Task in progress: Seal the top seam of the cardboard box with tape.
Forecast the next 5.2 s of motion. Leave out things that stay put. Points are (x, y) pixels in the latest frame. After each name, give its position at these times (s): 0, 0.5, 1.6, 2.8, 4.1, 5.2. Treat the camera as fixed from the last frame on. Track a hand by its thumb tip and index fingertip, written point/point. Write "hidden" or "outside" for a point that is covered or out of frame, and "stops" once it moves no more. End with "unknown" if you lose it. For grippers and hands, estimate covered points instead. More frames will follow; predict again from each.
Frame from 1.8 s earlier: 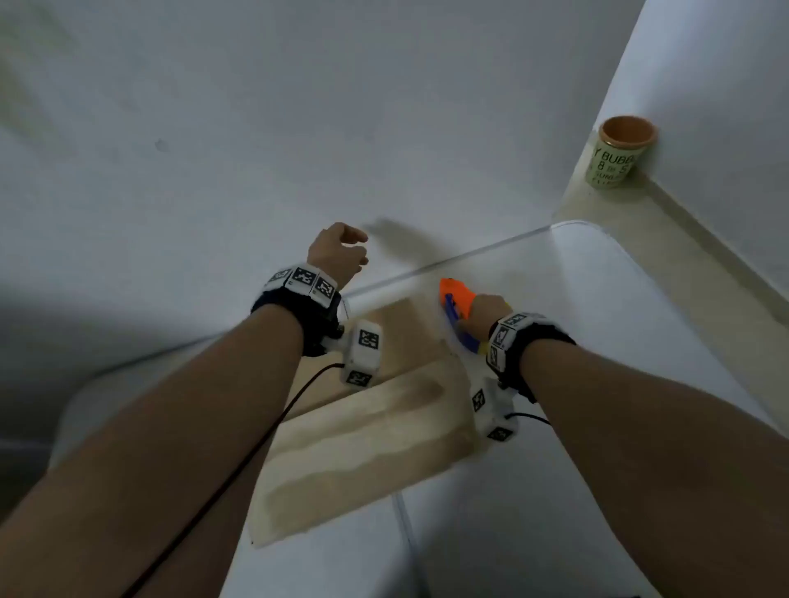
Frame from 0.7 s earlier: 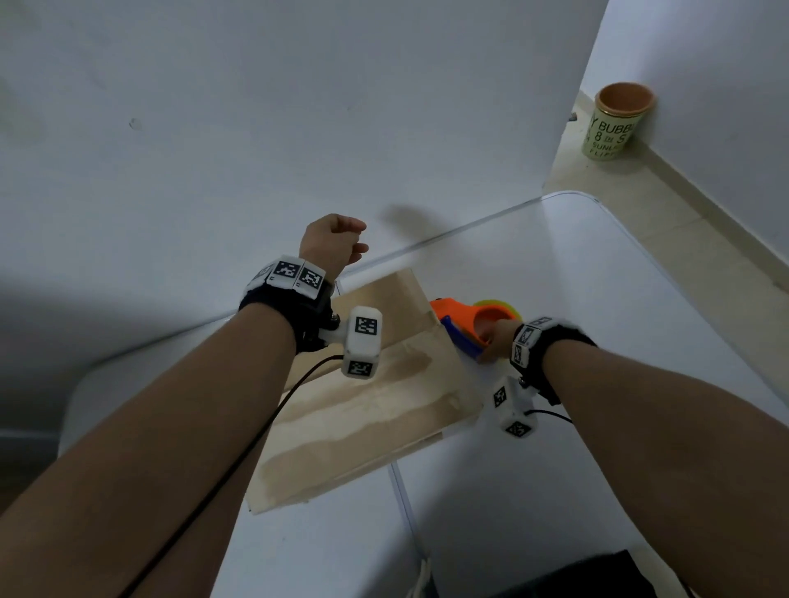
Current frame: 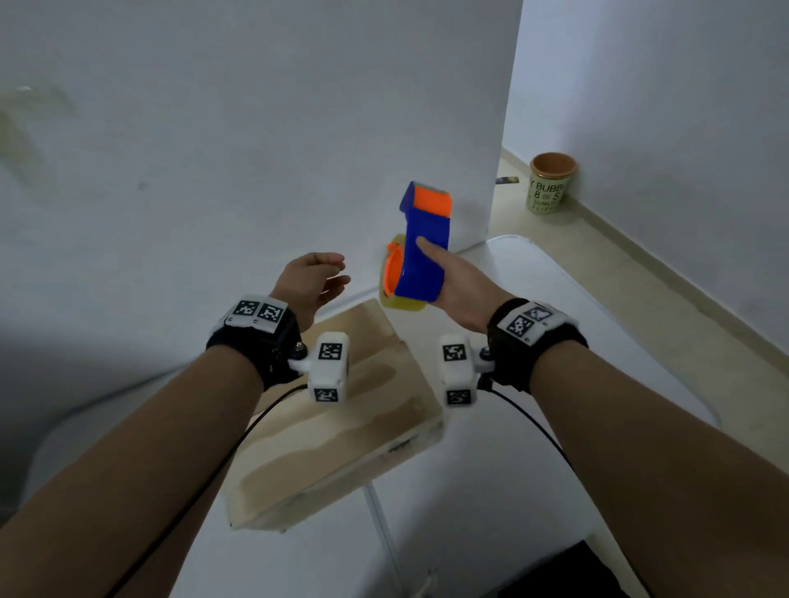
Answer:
orange and blue tape dispenser: (419, 247) (323, 335) (288, 409) (276, 405) (264, 412) (272, 413)
left hand: (334, 271)/(343, 260) (247, 323)/(266, 334) (206, 418)/(202, 410) (221, 408)/(243, 419) (169, 439)/(181, 444) (181, 445)/(188, 452)
right hand: (415, 249)/(403, 252) (305, 298)/(343, 332) (256, 386)/(305, 392) (240, 389)/(292, 385) (235, 399)/(286, 389) (242, 396)/(281, 389)

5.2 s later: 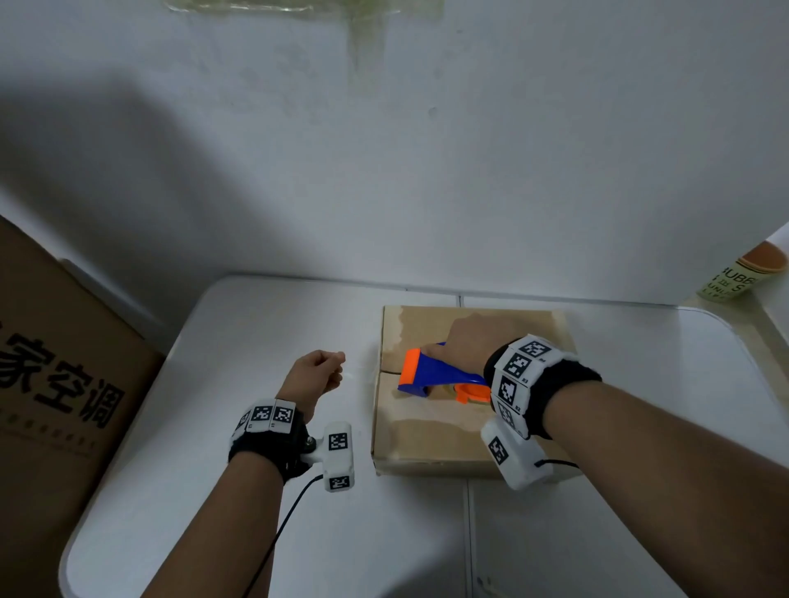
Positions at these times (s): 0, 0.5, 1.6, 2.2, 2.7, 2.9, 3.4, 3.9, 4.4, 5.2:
orange and blue tape dispenser: (446, 375) (446, 375) (445, 376) (450, 381) (450, 355) (434, 335) (432, 317) (430, 303) (443, 316) (432, 314)
small brown cardboard box: (471, 391) (471, 391) (471, 391) (471, 391) (475, 382) (456, 367) (439, 356) (429, 344) (432, 371) (437, 380)
left hand: (342, 354)/(344, 363) (365, 369)/(368, 377) (364, 350)/(382, 371) (410, 383)/(411, 378) (399, 351)/(397, 364) (393, 319)/(386, 325) (357, 332)/(329, 307) (353, 306)/(350, 317) (359, 283)/(346, 281) (431, 465)/(411, 375)
right hand: (425, 345)/(465, 358) (425, 345)/(466, 359) (425, 347)/(466, 361) (428, 351)/(468, 361) (433, 338)/(463, 342) (422, 316)/(442, 330) (428, 290)/(457, 310) (426, 277)/(429, 306) (437, 295)/(434, 314) (432, 288)/(437, 299)

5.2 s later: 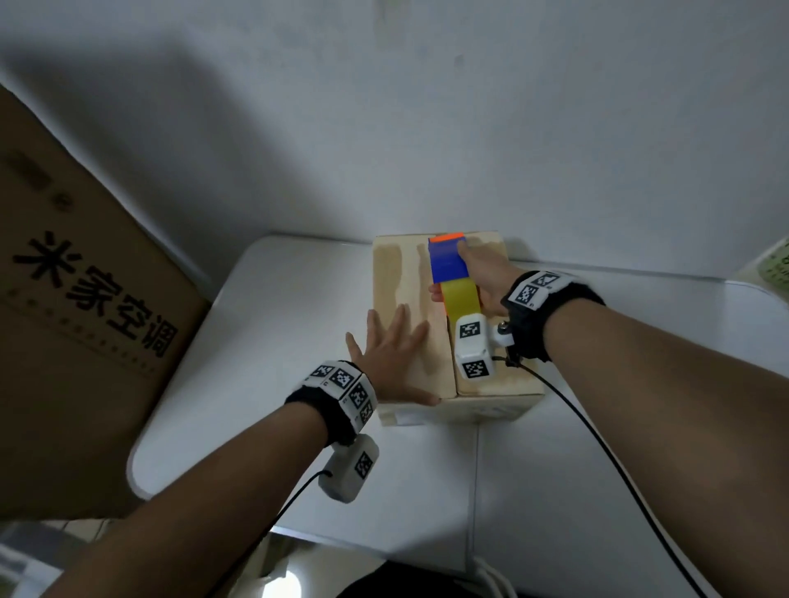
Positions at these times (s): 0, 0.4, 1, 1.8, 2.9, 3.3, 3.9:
orange and blue tape dispenser: (454, 274) (454, 288) (454, 318) (484, 341) (482, 337) (481, 335) (485, 346)
small brown cardboard box: (450, 328) (450, 328) (445, 316) (453, 306) stops
left hand: (438, 405)/(426, 324) (439, 411)/(420, 326) (455, 381)/(427, 315) (437, 337)/(424, 302) (456, 290)/(465, 285) (442, 339)/(421, 314) (457, 371)/(419, 312)

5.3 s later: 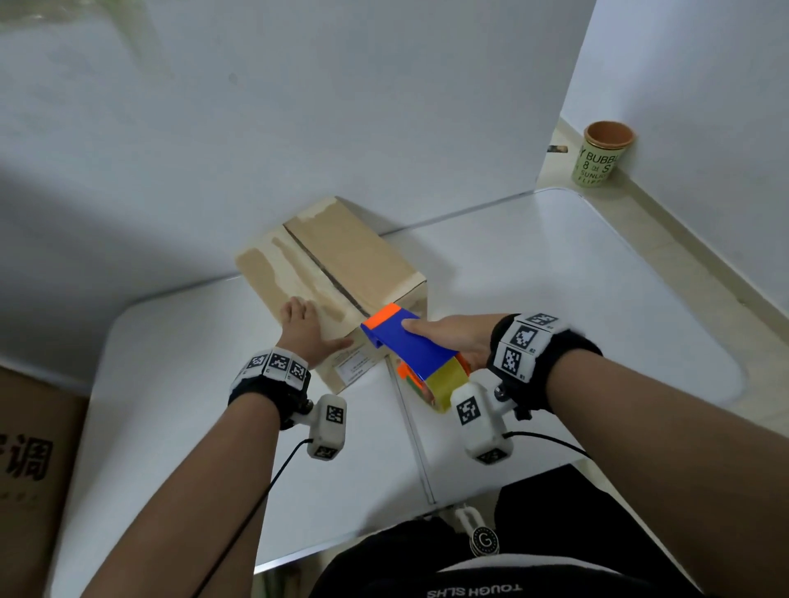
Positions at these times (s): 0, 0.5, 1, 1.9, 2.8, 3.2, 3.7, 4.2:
orange and blue tape dispenser: (414, 353) (421, 372) (405, 358) (403, 355) (423, 376) (425, 376) (436, 386) (429, 377)
left hand: (350, 340)/(302, 304) (350, 341)/(302, 301) (327, 299)/(307, 281) (354, 303)/(341, 282) (366, 329)/(360, 303) (365, 329)/(358, 302) (367, 328)/(359, 302) (379, 322)/(364, 291)
right hand: (406, 326)/(410, 363) (412, 355)/(417, 388) (392, 340)/(406, 365) (396, 332)/(420, 355) (408, 355)/(434, 387) (407, 356)/(433, 391) (417, 370)/(443, 407) (416, 351)/(441, 367)

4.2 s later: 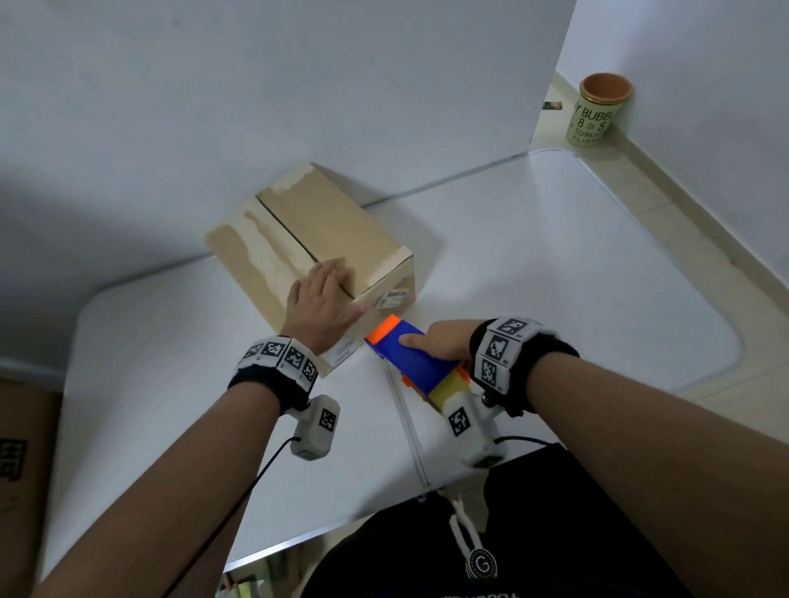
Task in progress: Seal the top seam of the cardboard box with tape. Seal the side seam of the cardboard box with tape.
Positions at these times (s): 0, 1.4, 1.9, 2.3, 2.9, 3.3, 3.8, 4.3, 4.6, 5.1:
orange and blue tape dispenser: (418, 361) (426, 211) (365, 236) (367, 237) (374, 245) (366, 231) (349, 266) (351, 288) (349, 295) (384, 286)
left hand: (363, 303)/(346, 270) (359, 305)/(379, 303) (359, 313)/(369, 308) (321, 360)/(324, 355) (289, 307)/(281, 295) (280, 289)/(275, 277) (275, 260)/(288, 268) (297, 282)/(309, 283) (289, 286)/(301, 288) (228, 307)/(236, 305)
right hand: (404, 334)/(430, 349) (416, 222)/(445, 217) (364, 253)/(371, 228) (364, 254)/(372, 229) (368, 261)/(388, 246) (372, 224)/(395, 234) (321, 247)/(370, 256) (320, 270)/(368, 276) (318, 280)/(366, 282) (356, 278)/(402, 269)

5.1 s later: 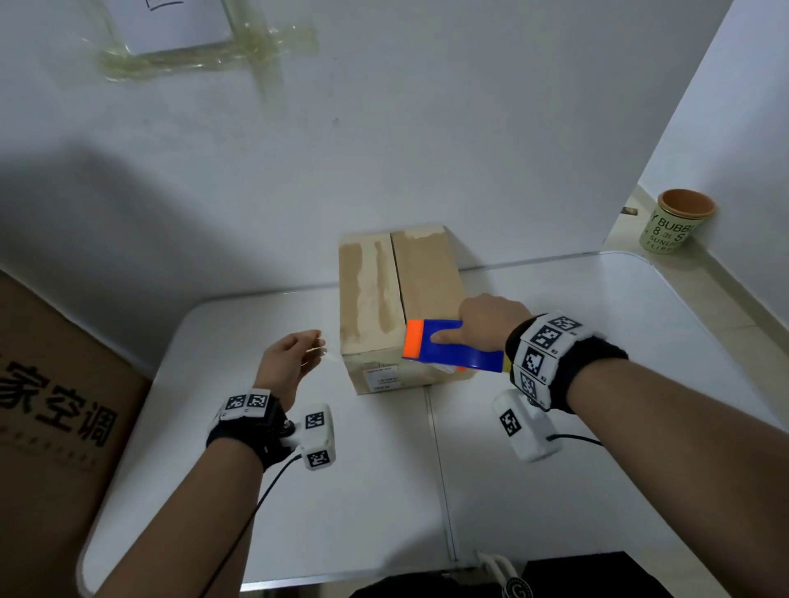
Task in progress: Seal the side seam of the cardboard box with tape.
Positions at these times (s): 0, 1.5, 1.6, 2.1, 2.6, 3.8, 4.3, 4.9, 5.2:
orange and blue tape dispenser: (455, 346) (438, 347) stops
left hand: (315, 336)/(322, 336) (337, 358)/(337, 345) (328, 357)/(337, 345) (293, 360)/(298, 354) (364, 355)/(359, 348) (314, 328)/(317, 345) (325, 346)/(335, 351) (336, 353)/(336, 357) (341, 352)/(341, 354)
right hand: (432, 334)/(474, 335) (430, 331)/(454, 339) (428, 333)/(454, 340) (428, 335)/(453, 339) (428, 335)/(452, 338) (432, 346)/(450, 342) (427, 340)/(450, 335) stops

